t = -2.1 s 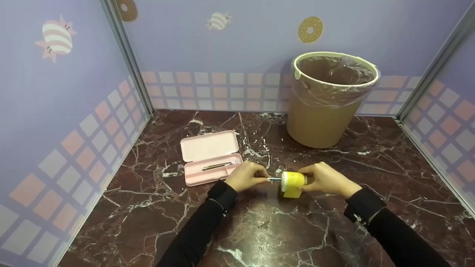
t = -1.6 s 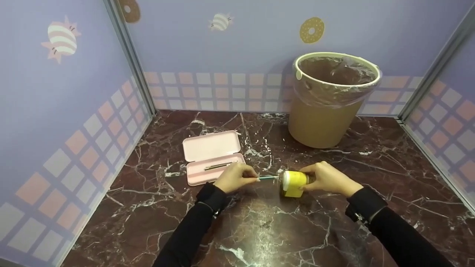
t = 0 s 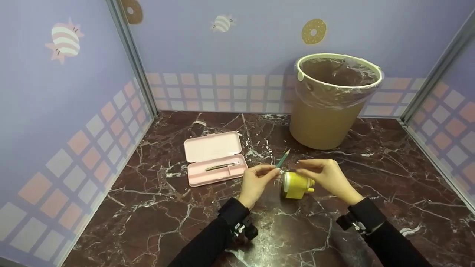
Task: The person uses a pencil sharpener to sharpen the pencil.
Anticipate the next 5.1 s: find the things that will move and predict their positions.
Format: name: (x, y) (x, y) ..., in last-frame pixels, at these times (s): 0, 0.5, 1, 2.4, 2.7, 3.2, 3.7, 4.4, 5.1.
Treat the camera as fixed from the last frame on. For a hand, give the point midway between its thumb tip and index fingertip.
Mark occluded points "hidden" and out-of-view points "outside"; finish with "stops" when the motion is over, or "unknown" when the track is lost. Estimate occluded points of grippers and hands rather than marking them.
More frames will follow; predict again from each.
short teal pencil: (283, 159) (286, 159) (286, 158) (275, 165) (274, 167) (265, 168) (253, 166) (226, 158) (224, 161)
left hand: (275, 166) (278, 166) (277, 166) (270, 162) (266, 164) (220, 165) (189, 169) stops
right hand: (295, 165) (285, 157) (281, 158) (278, 166) (277, 168) (268, 169) (255, 167) (237, 155) (233, 155)

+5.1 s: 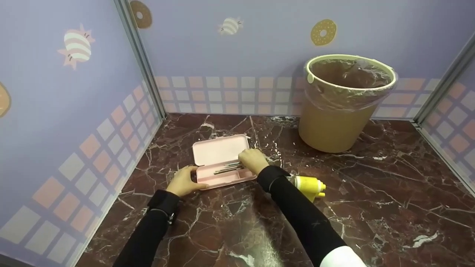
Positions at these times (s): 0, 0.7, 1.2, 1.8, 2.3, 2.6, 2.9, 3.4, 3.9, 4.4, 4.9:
yellow pencil sharpener: (309, 187) (309, 187) (309, 187) (309, 187) (309, 187) (309, 187) (310, 192) (311, 192) (310, 187) (305, 181) (304, 179)
left hand: (201, 174) (201, 174) (201, 174) (200, 174) (201, 174) (201, 174) (201, 174) (202, 170) (249, 175) (283, 179) (287, 179)
right hand: (242, 159) (242, 159) (244, 159) (256, 158) (291, 163) (306, 174) (308, 182) (307, 184) (306, 180) (302, 173) (303, 172)

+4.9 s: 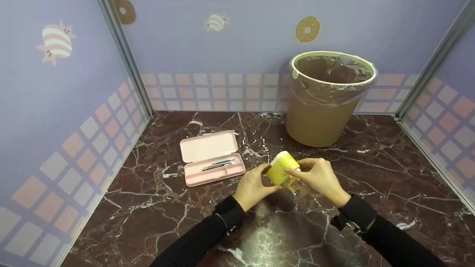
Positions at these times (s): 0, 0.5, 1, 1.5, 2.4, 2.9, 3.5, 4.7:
yellow pencil sharpener: (283, 169) (282, 170) (283, 178) (283, 177) (283, 172) (283, 172) (279, 181) (272, 183)
left hand: (273, 174) (271, 175) (273, 182) (272, 179) (281, 176) (278, 177) (273, 182) (268, 186)
right hand: (288, 165) (288, 167) (287, 172) (286, 171) (283, 169) (282, 170) (285, 178) (276, 184)

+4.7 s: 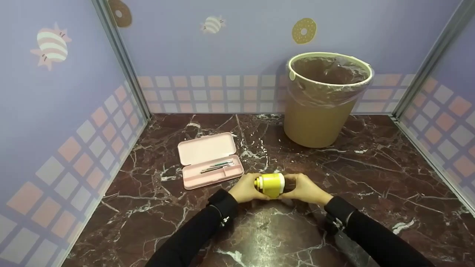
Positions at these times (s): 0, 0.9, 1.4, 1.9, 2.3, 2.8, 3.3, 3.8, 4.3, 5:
translucent yellow shavings drawer: hidden (283, 191) (289, 188) (308, 189) (313, 178) (347, 123) (367, 72) (357, 68) (334, 71) (330, 71)
right hand: (274, 186) (275, 186) (283, 186) (310, 188) (316, 177) (353, 124) (370, 73) (359, 68) (338, 63) (331, 69)

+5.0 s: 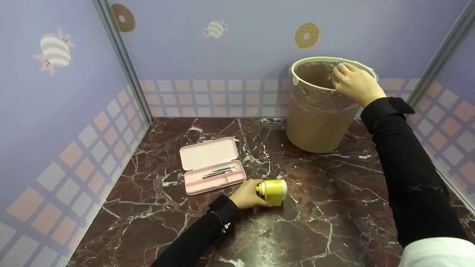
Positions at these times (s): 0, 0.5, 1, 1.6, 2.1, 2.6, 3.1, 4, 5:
translucent yellow shavings drawer: (334, 76) (343, 75) (356, 72) (360, 74) (353, 103) (323, 165) (300, 196) (290, 196) (286, 197)
right hand: (335, 75) (344, 69) (356, 70) (361, 73) (358, 104) (327, 165) (304, 193) (291, 193) (277, 192)

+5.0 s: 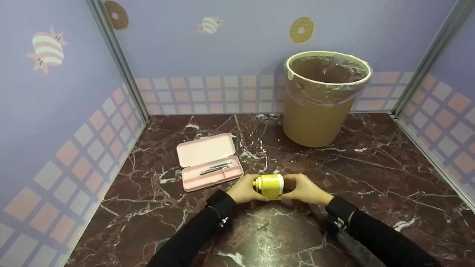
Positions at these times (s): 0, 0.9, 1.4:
yellow pencil sharpener: (270, 185) (272, 185) (316, 169)
left hand: (265, 189) (266, 188) (252, 160)
right hand: (274, 187) (276, 186) (320, 173)

